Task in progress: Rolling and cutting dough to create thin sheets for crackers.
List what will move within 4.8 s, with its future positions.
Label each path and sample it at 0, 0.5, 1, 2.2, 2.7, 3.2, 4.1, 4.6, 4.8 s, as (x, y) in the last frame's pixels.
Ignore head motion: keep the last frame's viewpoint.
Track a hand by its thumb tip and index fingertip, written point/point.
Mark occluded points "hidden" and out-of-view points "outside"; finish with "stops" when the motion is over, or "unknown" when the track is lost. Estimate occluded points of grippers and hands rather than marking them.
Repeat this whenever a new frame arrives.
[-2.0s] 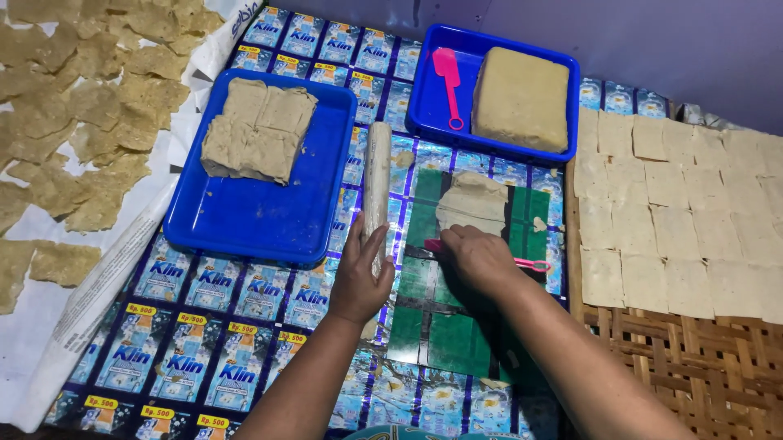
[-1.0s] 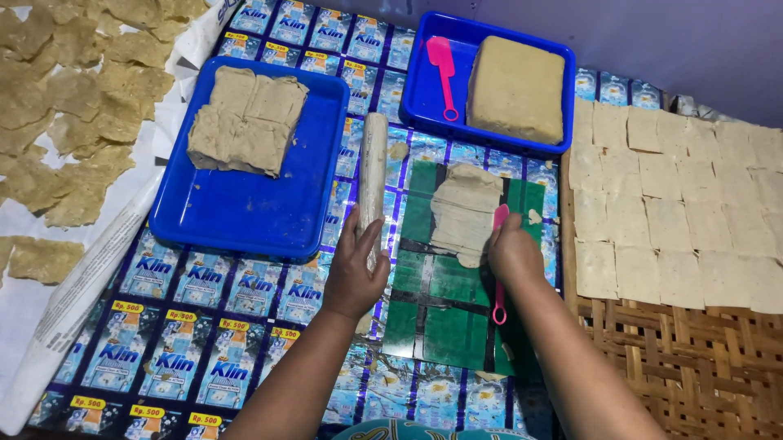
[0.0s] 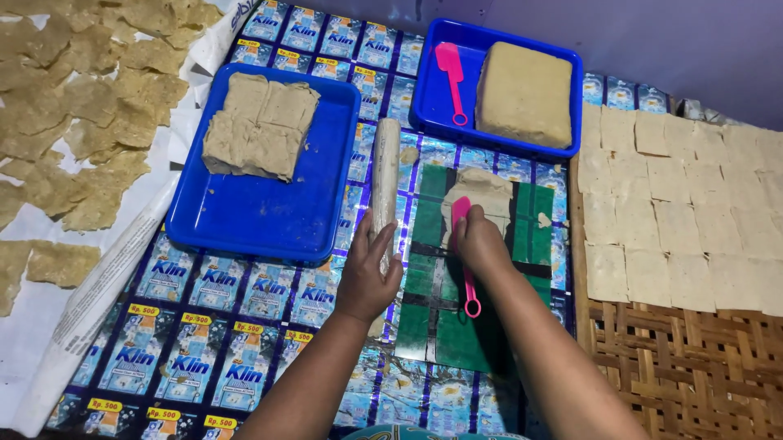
pink plastic spatula: (466, 254) (463, 277) (518, 286) (505, 272) (505, 268) (478, 260) (519, 280) stops
thin dough square: hidden hidden hidden (471, 234) (471, 234) (478, 234) (488, 240) (533, 338) (592, 380)
left hand: (394, 257)/(397, 225) (393, 257)/(395, 225) (392, 259)/(394, 227) (389, 260)/(392, 226) (429, 258)/(447, 236) (456, 206)/(463, 224) (490, 234)/(494, 225) (513, 310)/(516, 310) (554, 337)/(553, 325)
right hand: (463, 220)/(469, 226) (459, 243)/(467, 244) (518, 293)/(512, 268) (505, 260)/(509, 271) (497, 257)/(498, 268) (485, 272)/(486, 257) (524, 271)/(506, 263) (579, 343)/(558, 331) (638, 380)/(610, 360)

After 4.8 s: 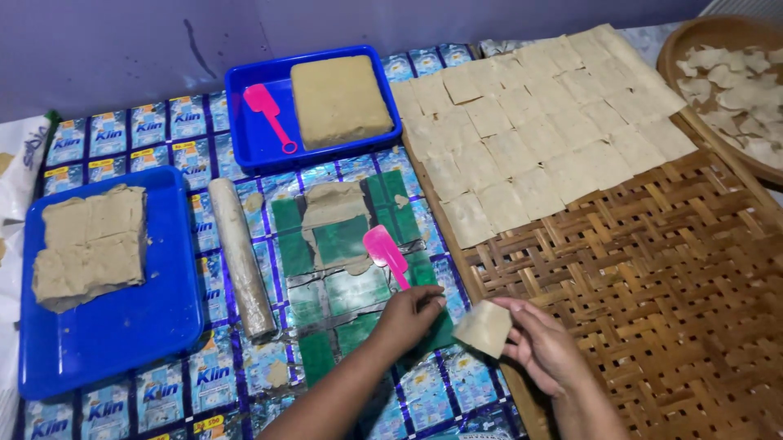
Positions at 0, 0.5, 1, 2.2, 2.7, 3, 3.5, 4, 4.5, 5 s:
pink plastic spatula: (396, 269) (396, 269) (396, 269) (396, 269) (396, 269) (397, 274) (414, 251) (412, 293) (401, 271) (363, 280)
thin dough square: (483, 328) (719, 205) (704, 91) (671, 143) (671, 143) (671, 143) (671, 143) (671, 143) hidden hidden
left hand: (440, 305)/(441, 294) (542, 333)/(544, 287) (517, 320)/(533, 294) (514, 314)/(531, 290) (455, 295)/(466, 276) (359, 317)/(338, 285) (357, 316)/(336, 286) (356, 317)/(330, 287) (354, 317)/(325, 287) (354, 318)/(324, 285)
right hand: (516, 309)/(493, 302) (761, 196)/(742, 188) (743, 97)/(736, 88) (749, 139)/(760, 133) (468, 264)/(456, 265) (409, 304)/(412, 280) (424, 272)/(419, 258) (437, 302)/(414, 286) (429, 281)/(404, 263) (386, 288)/(367, 271)

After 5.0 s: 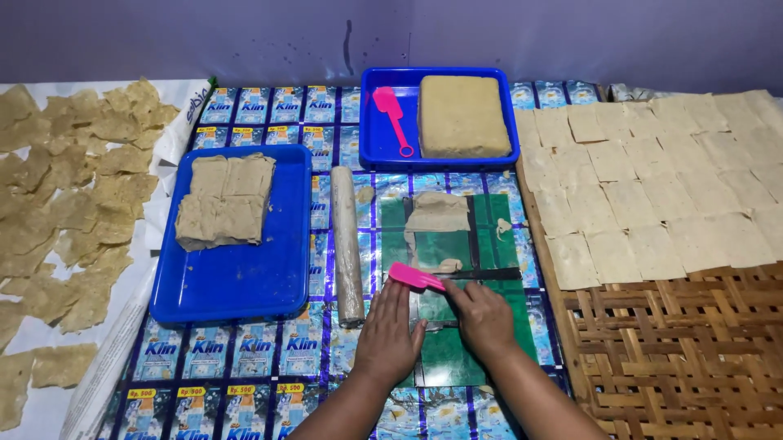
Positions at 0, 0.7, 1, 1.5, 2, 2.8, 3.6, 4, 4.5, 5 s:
pink plastic spatula: (440, 286) (480, 242) (487, 202) (467, 190) (476, 210) (420, 290) (385, 356) stops
rolling pin: (346, 246) (346, 246) (346, 246) (346, 246) (346, 246) (341, 247) (419, 239) (434, 232) (431, 226) (431, 235)
left hand: (423, 321)/(401, 282) (423, 320)/(402, 283) (415, 282)/(412, 271) (415, 216)/(427, 194) (423, 238)/(430, 228) (360, 247)/(349, 225) (387, 271)/(392, 233) (404, 220)/(392, 223) (393, 198)/(387, 207) (391, 210)/(385, 218)
right hand: (461, 300)/(446, 278) (502, 261)/(488, 240) (487, 225)/(491, 224) (467, 204)/(465, 198) (483, 224)/(479, 229) (436, 298)/(430, 293) (463, 204)/(468, 192) (469, 203)/(481, 209) (471, 197)/(477, 208) (470, 205)/(476, 213)

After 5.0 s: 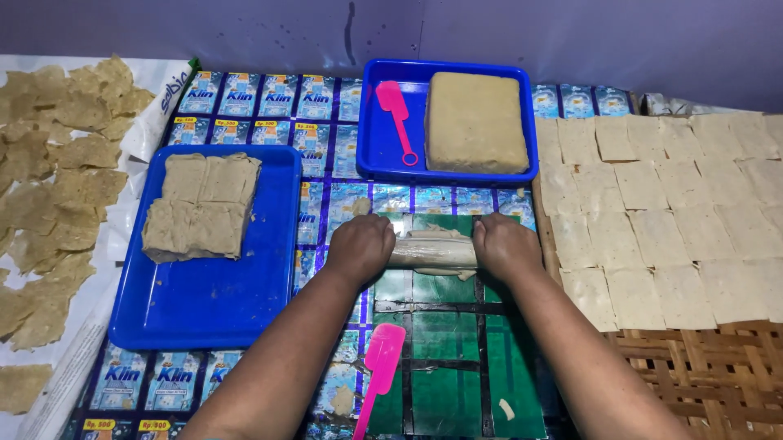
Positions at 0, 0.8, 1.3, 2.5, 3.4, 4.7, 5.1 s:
pink plastic spatula: (377, 380) (377, 380) (377, 380) (377, 380) (377, 380) (378, 385) (412, 373)
rolling pin: (433, 253) (437, 264) (437, 283) (437, 249) (430, 302) (442, 282) (370, 240)
left hand: (389, 228)/(383, 235) (399, 242)/(392, 211) (403, 276)/(392, 246) (399, 210)/(389, 179) (399, 315)/(386, 282) (405, 309)/(396, 273) (364, 307)/(334, 275)
right hand: (479, 226)/(484, 233) (466, 224)/(477, 190) (468, 263)/(486, 229) (463, 200)/(477, 168) (460, 297)/(482, 262) (366, 414)/(373, 402) (419, 407)/(419, 392)

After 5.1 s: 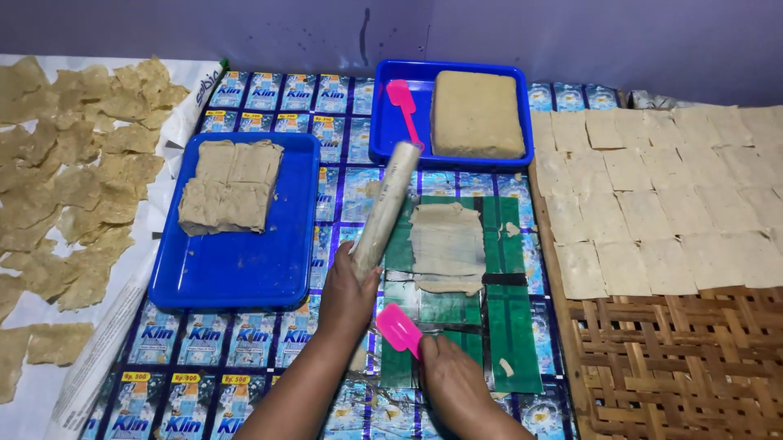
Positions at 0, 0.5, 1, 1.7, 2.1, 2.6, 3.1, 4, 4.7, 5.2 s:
pink plastic spatula: (420, 347) (535, 263) (537, 223) (493, 221) (487, 225) (547, 268) (520, 262) (513, 272) (484, 301) (485, 271)
rolling pin: (380, 220) (371, 244) stops
left hand: (377, 274)/(350, 245) (371, 300)/(364, 267) stops
right hand: (428, 366)/(428, 353) (522, 261)/(521, 266) (521, 227)/(522, 226) (477, 229)/(477, 227) (469, 229)/(469, 229) (528, 272)/(529, 273) (504, 269)/(508, 270) (502, 273)/(512, 282) (478, 301)/(483, 306) (474, 257)/(482, 263)

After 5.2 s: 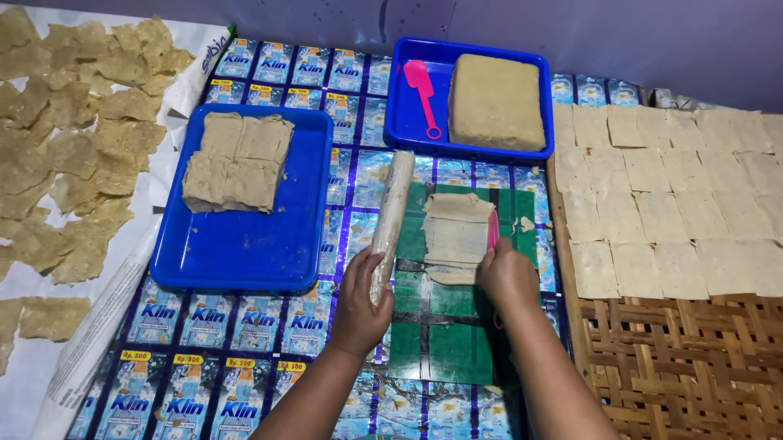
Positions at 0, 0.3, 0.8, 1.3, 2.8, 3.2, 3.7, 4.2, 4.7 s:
pink plastic spatula: (494, 265) (457, 298) (439, 307) (440, 269) (473, 316) (454, 316) (431, 317) (538, 305) (538, 254)
small dough scrap: (453, 276) hidden hidden hidden (439, 281) (424, 288) (401, 298) (402, 305) (402, 305)
right hand: (490, 252)/(497, 258) (453, 284)/(461, 290) (436, 292)/(443, 295) (438, 255)/(445, 258) (472, 322)/(475, 324) (456, 322)/(458, 318) (431, 323)/(436, 325) (537, 312)/(517, 290) (529, 245)/(512, 238)

